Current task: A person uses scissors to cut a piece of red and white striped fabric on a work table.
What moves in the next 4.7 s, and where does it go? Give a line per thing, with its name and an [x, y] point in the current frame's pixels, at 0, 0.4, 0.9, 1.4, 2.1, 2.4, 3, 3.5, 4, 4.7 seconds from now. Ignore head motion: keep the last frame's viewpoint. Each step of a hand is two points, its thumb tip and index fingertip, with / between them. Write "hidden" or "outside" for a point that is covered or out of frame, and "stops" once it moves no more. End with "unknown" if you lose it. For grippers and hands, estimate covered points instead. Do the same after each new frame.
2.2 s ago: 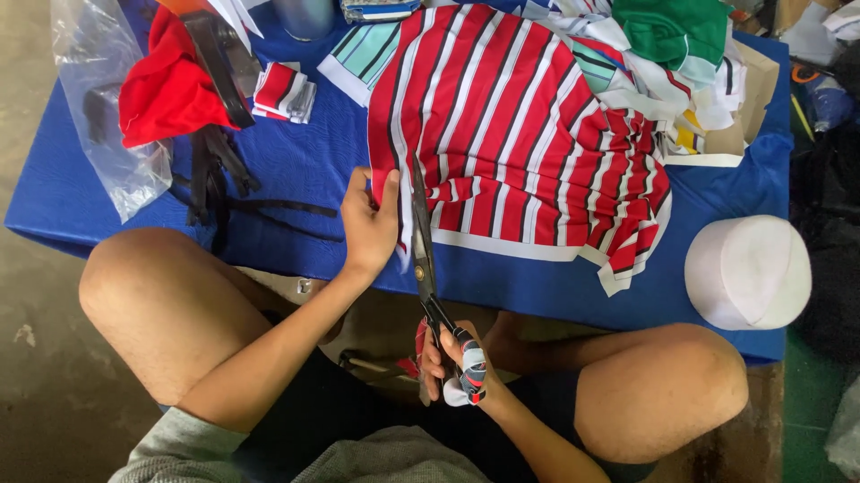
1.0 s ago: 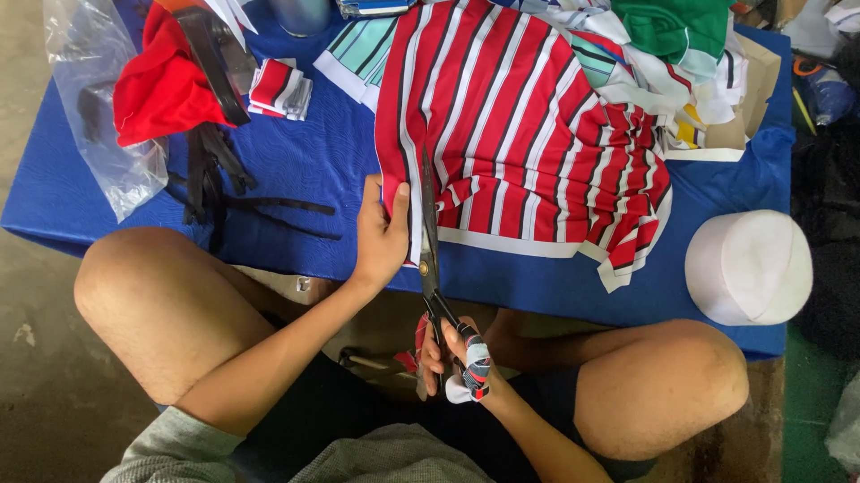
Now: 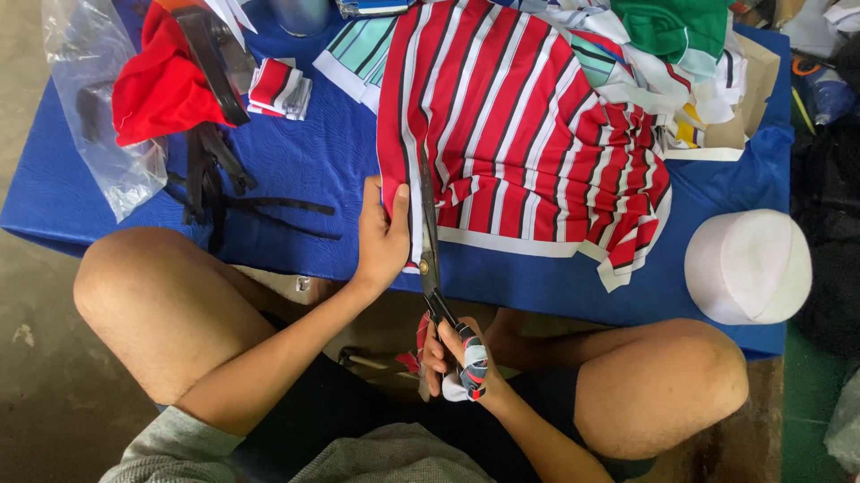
left hand: [401, 188]/[402, 193] [403, 189]/[402, 195] [382, 137]/[414, 156] [387, 153]/[377, 187] [386, 177]/[406, 176] [385, 174]/[403, 183] [385, 175]/[403, 181] [386, 175]/[403, 185] [386, 175]/[403, 186] [392, 172]/[408, 197]

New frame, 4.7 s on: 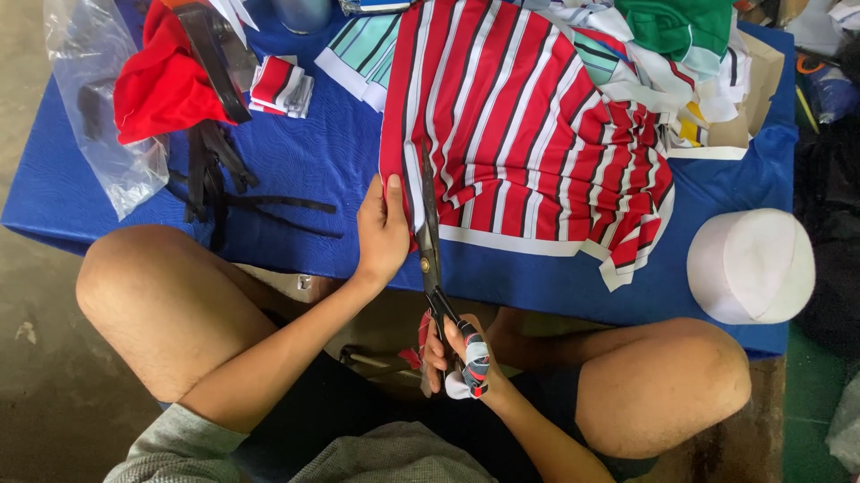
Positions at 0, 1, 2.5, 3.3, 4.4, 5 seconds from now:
left hand: [394, 171]/[409, 196] [397, 173]/[413, 199] [410, 167]/[413, 180] [400, 168]/[406, 172] [405, 170]/[411, 174] [405, 173]/[413, 175]
right hand: [449, 333]/[437, 353] [457, 326]/[443, 348] [467, 342]/[440, 354] [461, 333]/[442, 349] [466, 330]/[446, 350] [472, 335]/[446, 349]

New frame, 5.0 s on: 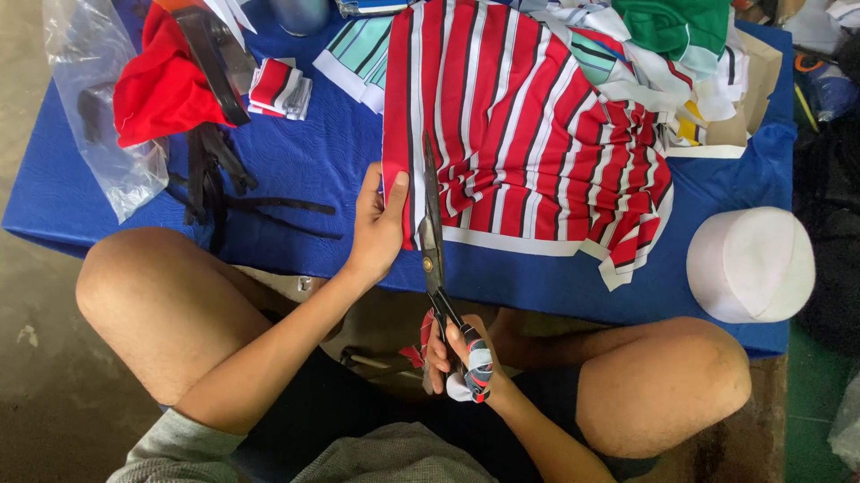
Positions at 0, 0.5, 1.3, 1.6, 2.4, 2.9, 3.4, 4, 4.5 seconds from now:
left hand: [402, 175]/[409, 176] [405, 178]/[412, 182] [410, 186]/[415, 187] [396, 159]/[411, 178] [402, 172]/[409, 184] [401, 169]/[412, 177] [403, 174]/[412, 183] [400, 176]/[414, 179] [392, 146]/[402, 166]
right hand: [471, 336]/[444, 350] [479, 345]/[444, 354] [474, 337]/[446, 348] [468, 336]/[447, 349] [460, 340]/[440, 353] [461, 330]/[445, 349] [473, 341]/[444, 354] [443, 331]/[445, 357] [435, 332]/[439, 359]

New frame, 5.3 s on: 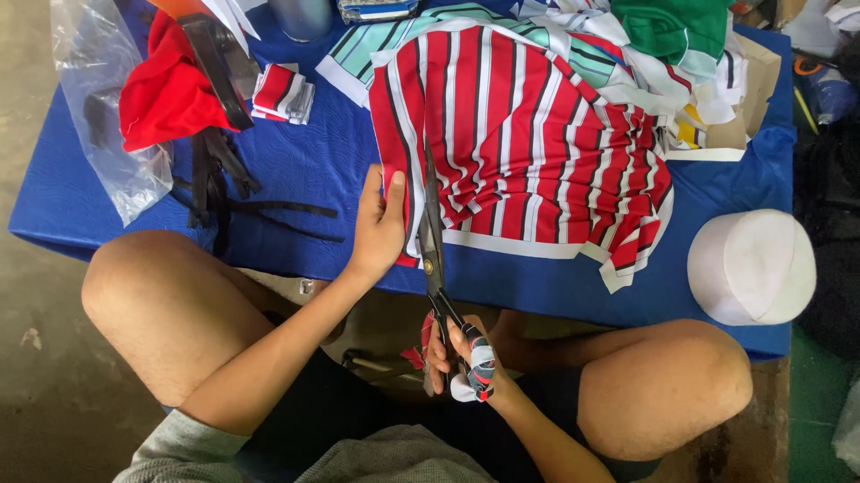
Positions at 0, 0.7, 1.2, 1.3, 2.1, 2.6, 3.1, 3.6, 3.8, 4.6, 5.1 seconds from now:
left hand: [395, 173]/[405, 186] [394, 177]/[405, 190] [394, 177]/[403, 188] [394, 175]/[403, 186] [396, 178]/[408, 193] [397, 178]/[411, 192] [402, 180]/[414, 193] [407, 183]/[420, 194] [405, 186]/[418, 197] [393, 169]/[396, 188] [397, 173]/[400, 189]
right hand: [462, 337]/[442, 354] [452, 331]/[439, 351] [439, 328]/[442, 358] [443, 329]/[443, 358] [465, 340]/[443, 355] [469, 332]/[446, 348] [471, 331]/[448, 347] [469, 331]/[449, 350] [469, 327]/[451, 346] [448, 337]/[441, 358] [449, 336]/[443, 357]

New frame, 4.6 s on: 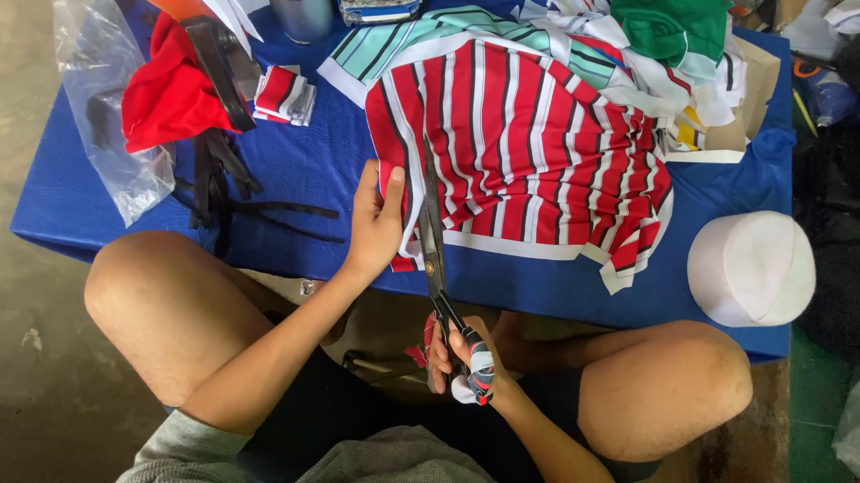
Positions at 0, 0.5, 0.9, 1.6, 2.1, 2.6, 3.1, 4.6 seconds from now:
left hand: [396, 170]/[398, 189] [400, 174]/[403, 190] [403, 180]/[402, 200] [400, 181]/[404, 197] [404, 185]/[404, 203] [405, 185]/[411, 201] [408, 186]/[414, 201] [410, 183]/[406, 201]

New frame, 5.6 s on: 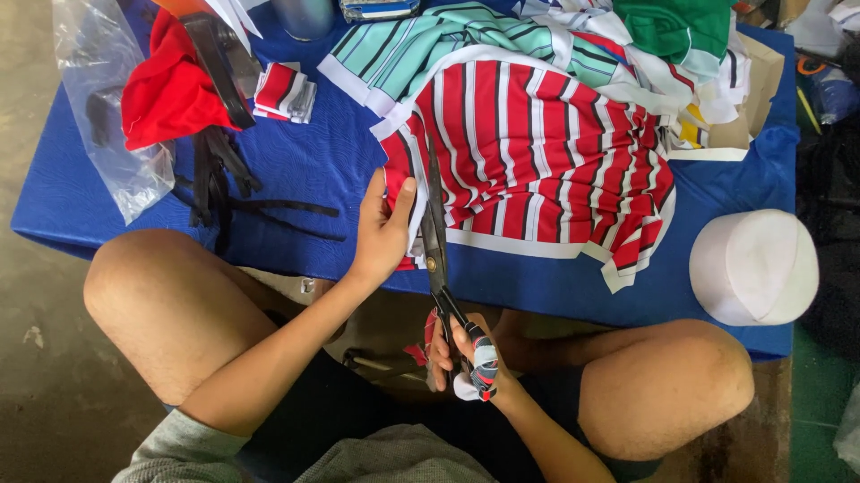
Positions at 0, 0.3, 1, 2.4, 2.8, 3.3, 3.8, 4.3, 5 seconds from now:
left hand: [407, 180]/[407, 194] [407, 181]/[407, 195] [413, 183]/[406, 204] [401, 168]/[399, 175] [393, 164]/[411, 151] [402, 183]/[421, 167] [396, 183]/[412, 161] [392, 181]/[416, 177] [404, 168]/[412, 177]
right hand: [458, 333]/[444, 351] [456, 333]/[445, 350] [452, 328]/[448, 354] [460, 332]/[447, 352] [452, 336]/[444, 359] [460, 333]/[446, 359] [456, 333]/[445, 359] [449, 334]/[446, 359] [438, 336]/[444, 360]

